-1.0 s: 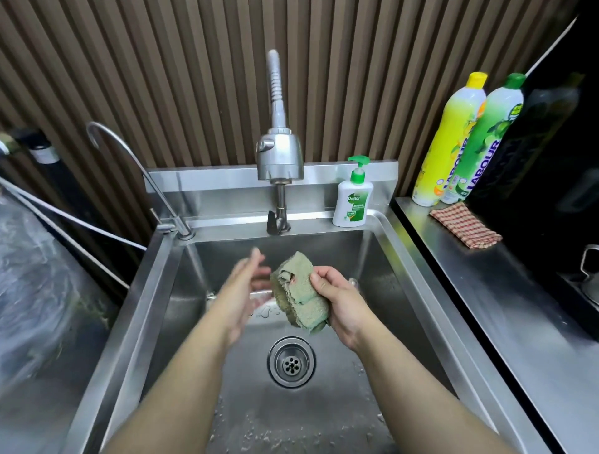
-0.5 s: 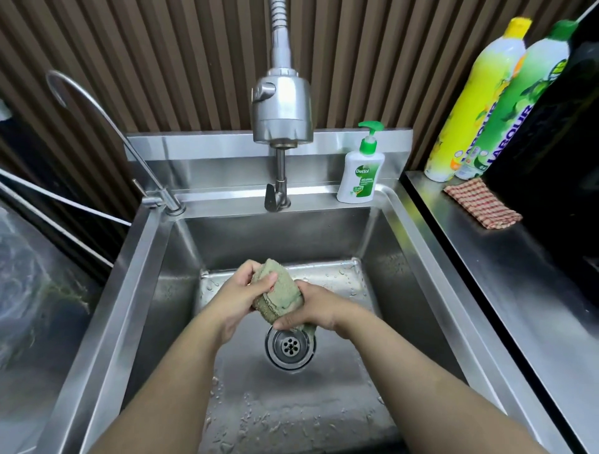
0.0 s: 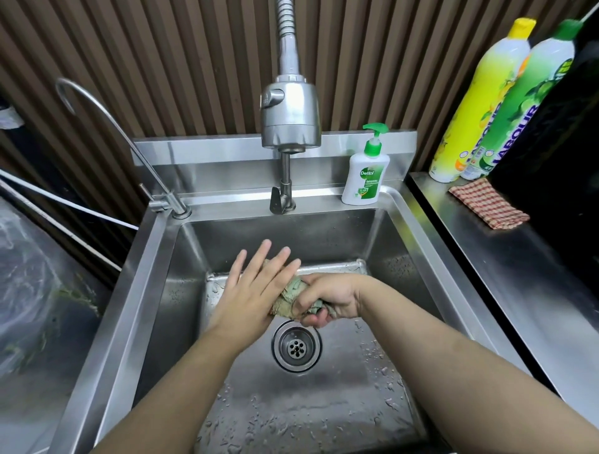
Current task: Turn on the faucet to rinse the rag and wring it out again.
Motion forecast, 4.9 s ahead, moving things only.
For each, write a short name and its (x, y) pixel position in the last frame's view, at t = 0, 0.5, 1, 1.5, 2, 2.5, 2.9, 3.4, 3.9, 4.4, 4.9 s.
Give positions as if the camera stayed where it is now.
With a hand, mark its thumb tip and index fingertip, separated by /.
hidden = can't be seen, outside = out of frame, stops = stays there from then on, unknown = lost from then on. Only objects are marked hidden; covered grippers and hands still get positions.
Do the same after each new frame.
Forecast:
green rag: (292, 298) (290, 295) (303, 284) (294, 292) (291, 302) (297, 294) (291, 293) (291, 297) (290, 300) (308, 273) (303, 290)
left hand: (267, 310)/(293, 265) (279, 307)/(283, 307) (279, 314)/(293, 274) (270, 290)/(285, 271) (286, 329)/(287, 311) (269, 287)/(296, 269) (271, 290)/(282, 280) (281, 312)/(285, 306) (286, 317)/(287, 304) (295, 279)/(296, 268) (290, 278)/(289, 270)
right hand: (295, 315)/(290, 307) (302, 296)/(297, 287) (307, 315)/(315, 307) (289, 326)/(311, 318) (301, 304)/(296, 294) (294, 332)/(315, 322) (298, 306)/(300, 307) (295, 300)/(296, 298) (298, 304)/(297, 299) (314, 291)/(326, 293) (306, 289)/(303, 290)

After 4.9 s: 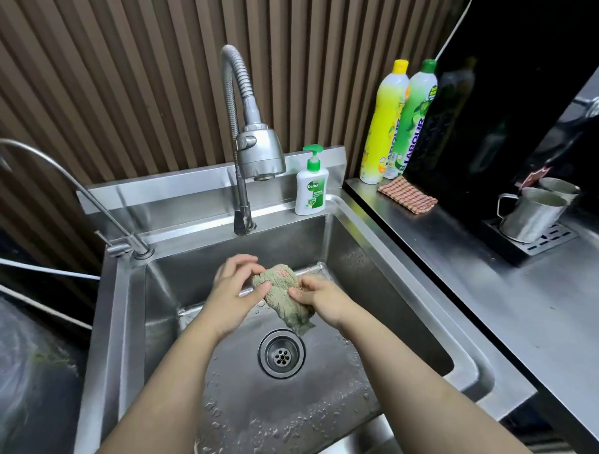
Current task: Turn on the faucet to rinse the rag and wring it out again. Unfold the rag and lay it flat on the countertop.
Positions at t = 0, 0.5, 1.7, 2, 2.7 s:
green rag: (284, 294) (272, 283) (312, 296) (348, 277) (477, 275)
left hand: (273, 284)/(270, 278) (262, 275)/(259, 275) (273, 288)/(270, 287) (311, 237)/(314, 245) (462, 207)/(475, 216)
right hand: (287, 291)/(285, 293) (284, 267)/(292, 267) (359, 300)/(367, 297) (411, 265)/(408, 279) (542, 242)/(517, 236)

